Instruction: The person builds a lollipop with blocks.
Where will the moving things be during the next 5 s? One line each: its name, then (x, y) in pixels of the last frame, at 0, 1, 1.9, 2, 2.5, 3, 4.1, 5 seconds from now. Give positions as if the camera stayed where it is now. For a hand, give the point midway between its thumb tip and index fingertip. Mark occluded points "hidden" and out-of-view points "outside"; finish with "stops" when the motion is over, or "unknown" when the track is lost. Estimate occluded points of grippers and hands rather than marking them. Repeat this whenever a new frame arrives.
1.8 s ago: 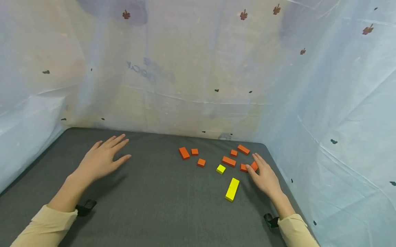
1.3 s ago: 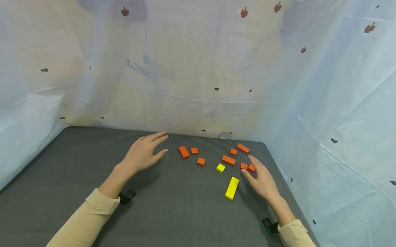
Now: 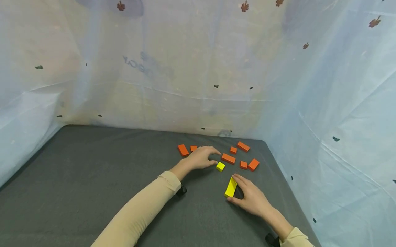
long yellow block: (231, 187) (231, 186) (197, 176) (193, 177) (172, 187) (164, 202) stops
small yellow block: (220, 167) (221, 166) (195, 153) (189, 152) (172, 161) (167, 173) (168, 179) (167, 182)
left hand: (217, 161) (219, 167) (193, 155) (187, 155) (169, 163) (165, 175) (165, 179) unknown
right hand: (227, 188) (226, 189) (192, 179) (188, 180) (166, 191) (158, 207) (161, 209) (162, 209)

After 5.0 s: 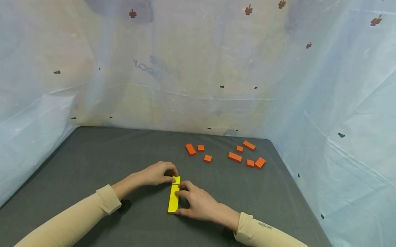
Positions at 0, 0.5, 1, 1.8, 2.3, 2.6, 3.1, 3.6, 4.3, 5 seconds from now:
rectangular orange block: (191, 150) (191, 150) (191, 150) (191, 150) (191, 150) (190, 149) (190, 149) (185, 156) (180, 170) (176, 173)
right hand: (172, 205) (172, 205) (172, 205) (185, 172) (186, 152) (185, 150) (187, 151) (184, 156) (178, 169) (175, 174)

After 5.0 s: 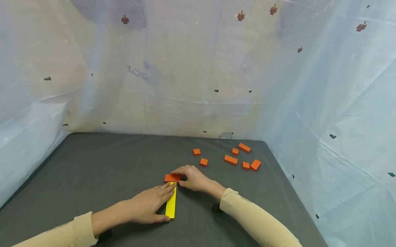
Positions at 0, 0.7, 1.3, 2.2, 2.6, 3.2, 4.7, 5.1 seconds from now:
small square orange block: (204, 162) (204, 162) (204, 162) (204, 162) (204, 162) (203, 163) (176, 166) (171, 169)
right hand: (171, 179) (171, 180) (171, 180) (188, 164) (200, 162) (202, 163) (174, 166) (169, 169)

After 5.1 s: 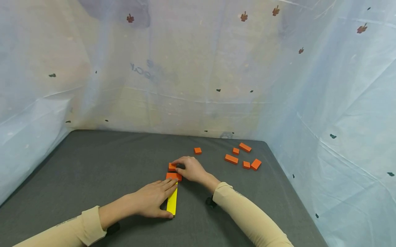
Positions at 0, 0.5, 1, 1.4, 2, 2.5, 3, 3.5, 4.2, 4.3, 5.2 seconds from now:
small square orange block: (198, 150) (198, 150) (198, 150) (198, 150) (198, 150) (198, 150) (198, 150) (198, 151) (195, 154) (194, 154) (183, 166)
right hand: (170, 167) (169, 170) (169, 169) (168, 169) (169, 168) (186, 151) (194, 149) (194, 151) (191, 154) (190, 155) (179, 167)

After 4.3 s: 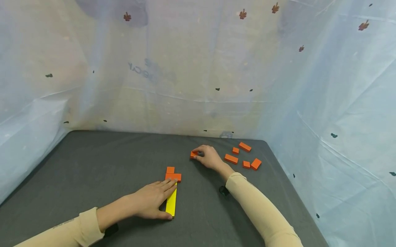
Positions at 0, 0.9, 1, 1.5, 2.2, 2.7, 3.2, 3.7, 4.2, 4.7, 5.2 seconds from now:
small square orange block: (194, 154) (182, 167) (181, 167) (178, 170) stops
right hand: (190, 155) (178, 167) (177, 168) (175, 171) (176, 170) (175, 169) (175, 170) (177, 165) (203, 153) (238, 155) (255, 163)

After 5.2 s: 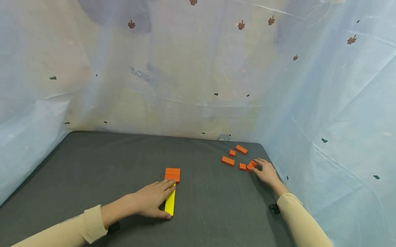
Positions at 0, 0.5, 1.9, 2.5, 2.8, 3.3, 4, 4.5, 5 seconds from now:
rectangular orange block: (252, 166) (251, 166) (210, 146) (185, 149) (174, 153) (165, 162) (162, 167) stops
right hand: (251, 165) (250, 168) (208, 148) (182, 152) (172, 155) (162, 164) stops

